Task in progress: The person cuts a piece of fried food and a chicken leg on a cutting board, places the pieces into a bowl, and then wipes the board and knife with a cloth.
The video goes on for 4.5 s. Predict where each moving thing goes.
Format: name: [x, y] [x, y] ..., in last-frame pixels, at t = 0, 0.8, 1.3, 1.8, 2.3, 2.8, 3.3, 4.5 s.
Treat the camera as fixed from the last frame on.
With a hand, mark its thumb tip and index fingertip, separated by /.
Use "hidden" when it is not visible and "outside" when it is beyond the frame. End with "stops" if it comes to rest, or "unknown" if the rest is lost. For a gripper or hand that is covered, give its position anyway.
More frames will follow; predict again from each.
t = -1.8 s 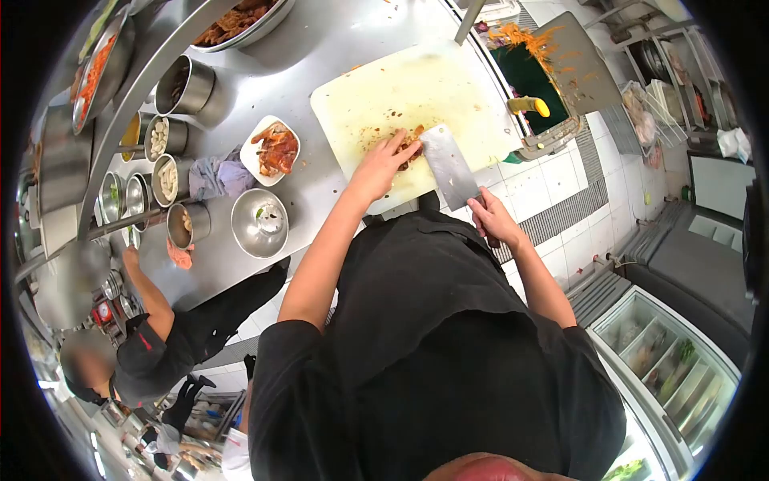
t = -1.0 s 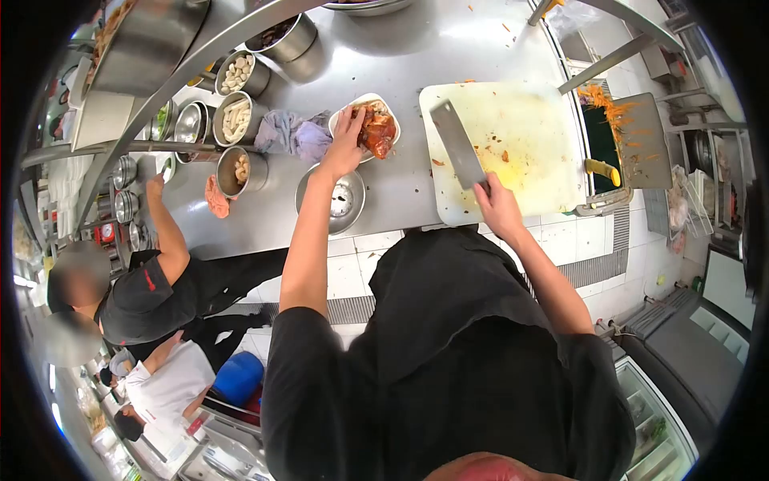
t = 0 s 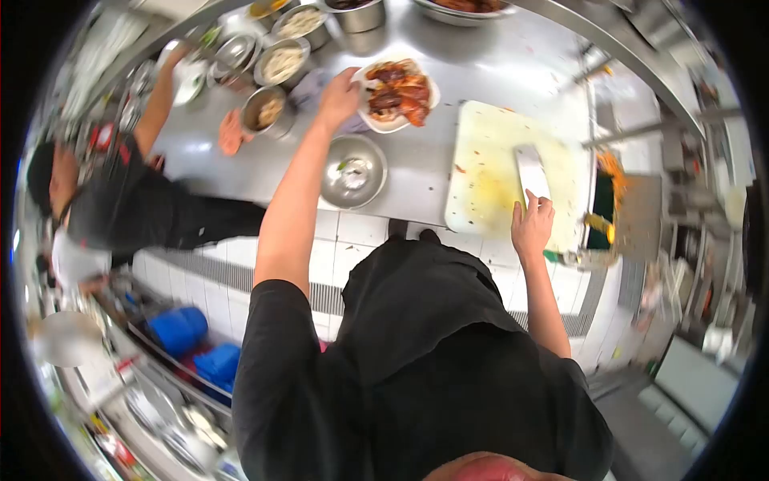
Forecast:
steel cleaver with dark handle: [533, 183] [536, 199] stops
white bowl of roast chicken: [395, 95] [238, 368] [198, 392] [165, 384] [125, 351] [109, 341] [99, 330] hidden
chopped chicken pieces: [389, 77] [238, 360] [205, 386] [180, 381] [136, 351] hidden hidden hidden
steel mixing bowl: [352, 171] [340, 218] [235, 272] [134, 312] [116, 284] [107, 260] [74, 176] [70, 199]
left hand: [356, 80]/[360, 68] [240, 377]/[235, 370] [215, 399]/[210, 395] [189, 392]/[187, 390] [141, 356]/[141, 356] [119, 343]/[122, 341] [128, 310]/[128, 309] [98, 258]/[106, 263]
right hand: [515, 203]/[525, 188] [370, 206]/[361, 205] [241, 256]/[245, 252] [147, 304]/[145, 298] [132, 274]/[130, 270] [123, 257]/[124, 255] [97, 162]/[98, 159] [137, 284]/[133, 278]

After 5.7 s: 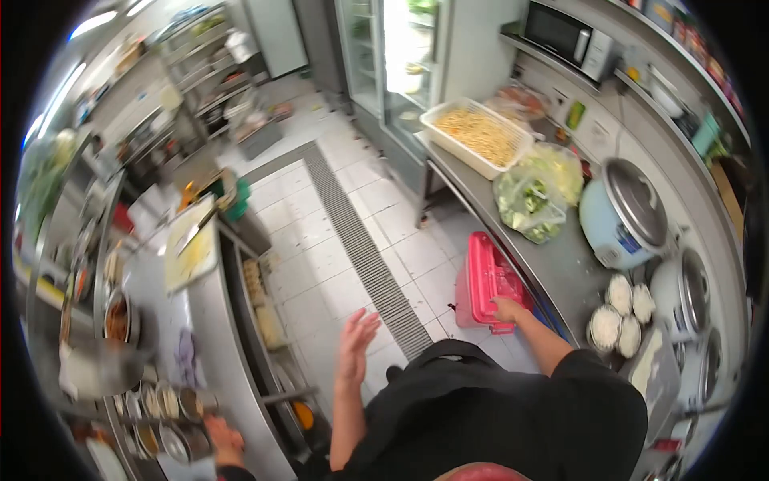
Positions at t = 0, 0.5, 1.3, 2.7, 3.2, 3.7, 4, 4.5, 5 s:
steel cleaver with dark handle: [193, 232] [193, 232] [193, 232] [186, 230] [167, 236] [174, 251] [172, 253] [194, 188] [215, 200]
purple cloth: [186, 351] [186, 351] [166, 348] [160, 324] [171, 292] [154, 303] [168, 273] [205, 346] [209, 290]
left hand: [362, 324]/[365, 309] [294, 297]/[276, 278] [167, 342]/[160, 350] [139, 332]/[144, 339] [156, 302]/[152, 292] [144, 309]/[137, 294] [153, 284]/[148, 270] [202, 340]/[190, 353] [206, 297]/[195, 299]
right hand: [497, 312]/[490, 298] [477, 307]/[477, 307] [351, 215]/[349, 215] [198, 213]/[189, 217] [176, 220]/[169, 223] [180, 224]/[177, 232] [176, 224]/[178, 233] [205, 178]/[203, 177] [225, 187]/[218, 191]

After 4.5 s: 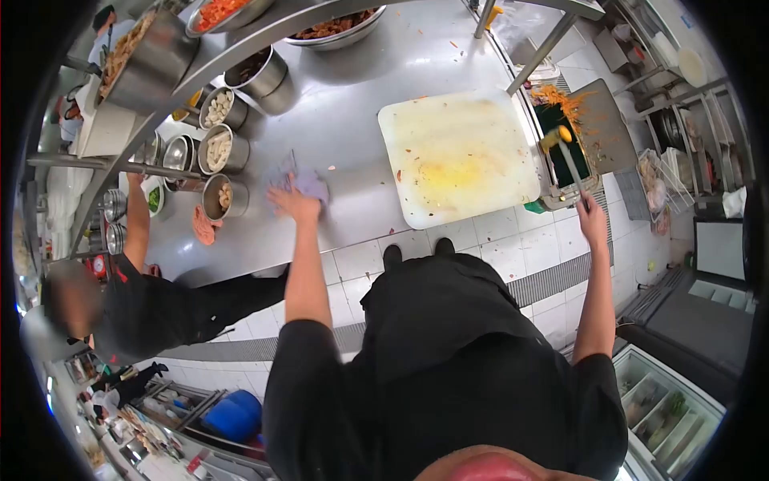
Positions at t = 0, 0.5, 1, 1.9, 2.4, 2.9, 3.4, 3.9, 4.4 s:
steel cleaver with dark handle: [571, 165] [530, 232] [534, 193] [495, 174] [489, 185] [505, 228] [473, 172] [536, 185] [557, 127]
purple cloth: [305, 190] [378, 206] [270, 187] [367, 218] [352, 212] [372, 192] [370, 215] [360, 213] [359, 213]
left hand: [311, 188]/[290, 170] [368, 203]/[364, 182] [259, 188]/[250, 171] [374, 225]/[359, 200] [361, 229]/[353, 200] [383, 199]/[383, 173] [376, 235]/[375, 208] [371, 231]/[362, 202] [370, 232]/[361, 204]
right hand: [580, 200]/[584, 190] [537, 268]/[539, 248] [537, 229]/[530, 205] [505, 217]/[496, 186] [501, 228]/[490, 195] [516, 274]/[504, 239] [491, 219]/[476, 188] [543, 227]/[538, 197] [561, 163]/[558, 136]

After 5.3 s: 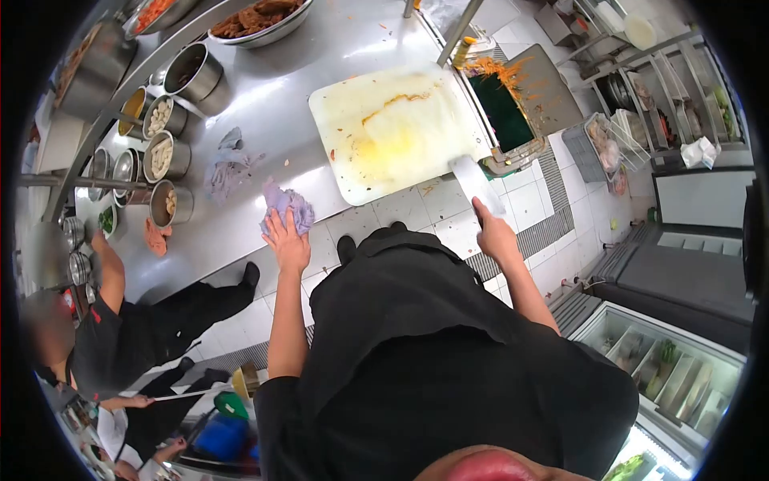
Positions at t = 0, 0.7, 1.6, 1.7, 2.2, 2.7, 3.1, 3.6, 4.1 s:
steel cleaver with dark handle: [476, 190] [384, 144] [376, 215] [352, 175] [335, 172] [320, 146] [369, 131] [376, 134] [380, 116]
purple cloth: [288, 209] [288, 209] [281, 211] [281, 211] [279, 207] [279, 207] [234, 192] [308, 148] [211, 182]
tattered grey-lilac rag: [229, 166] [229, 166] [229, 166] [229, 166] [229, 166] [229, 166] [229, 166] [243, 173] [259, 182]
left hand: [304, 230]/[287, 205] [300, 230]/[285, 203] [291, 230]/[281, 208] [291, 230]/[280, 208] [286, 222]/[276, 201] [285, 222]/[275, 201] [251, 197]/[231, 184] [313, 157]/[305, 134] [204, 172]/[208, 175]
right hand: [486, 225]/[475, 192] [409, 185]/[390, 154] [392, 253]/[376, 217] [371, 218]/[356, 183] [352, 201]/[354, 178] [336, 174]/[337, 153] [372, 161]/[381, 142] [374, 174]/[383, 154] [380, 146]/[387, 127]

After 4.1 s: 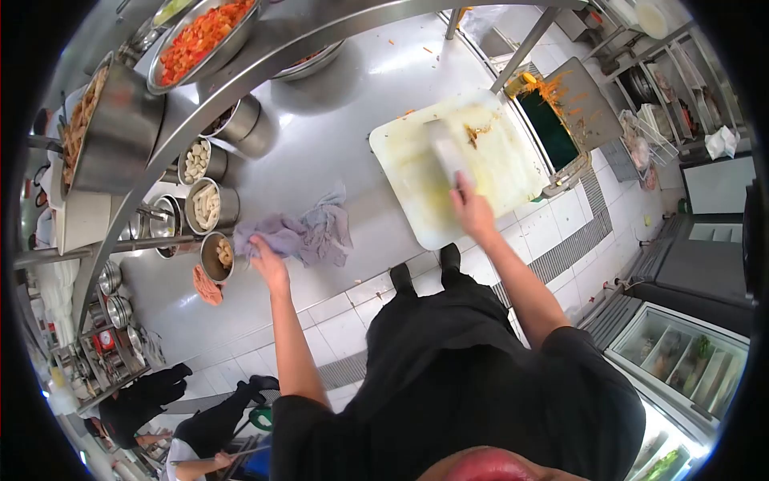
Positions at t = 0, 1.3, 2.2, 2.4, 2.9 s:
steel cleaver with dark handle: [449, 156] [541, 137] [611, 205] [616, 188] [542, 158]
purple cloth: [274, 236] [325, 221] [513, 118] [550, 184] [550, 158]
tattered grey-lilac rag: [327, 231] [323, 203] stops
left hand: [267, 228]/[269, 227] [332, 221]/[318, 206] [535, 137]/[535, 124] [559, 201]/[558, 192] [519, 156]/[542, 140]
right hand: [453, 189]/[458, 168] [537, 162]/[544, 149] [615, 224]/[615, 221] [618, 212]/[618, 206] [577, 189]/[570, 171]

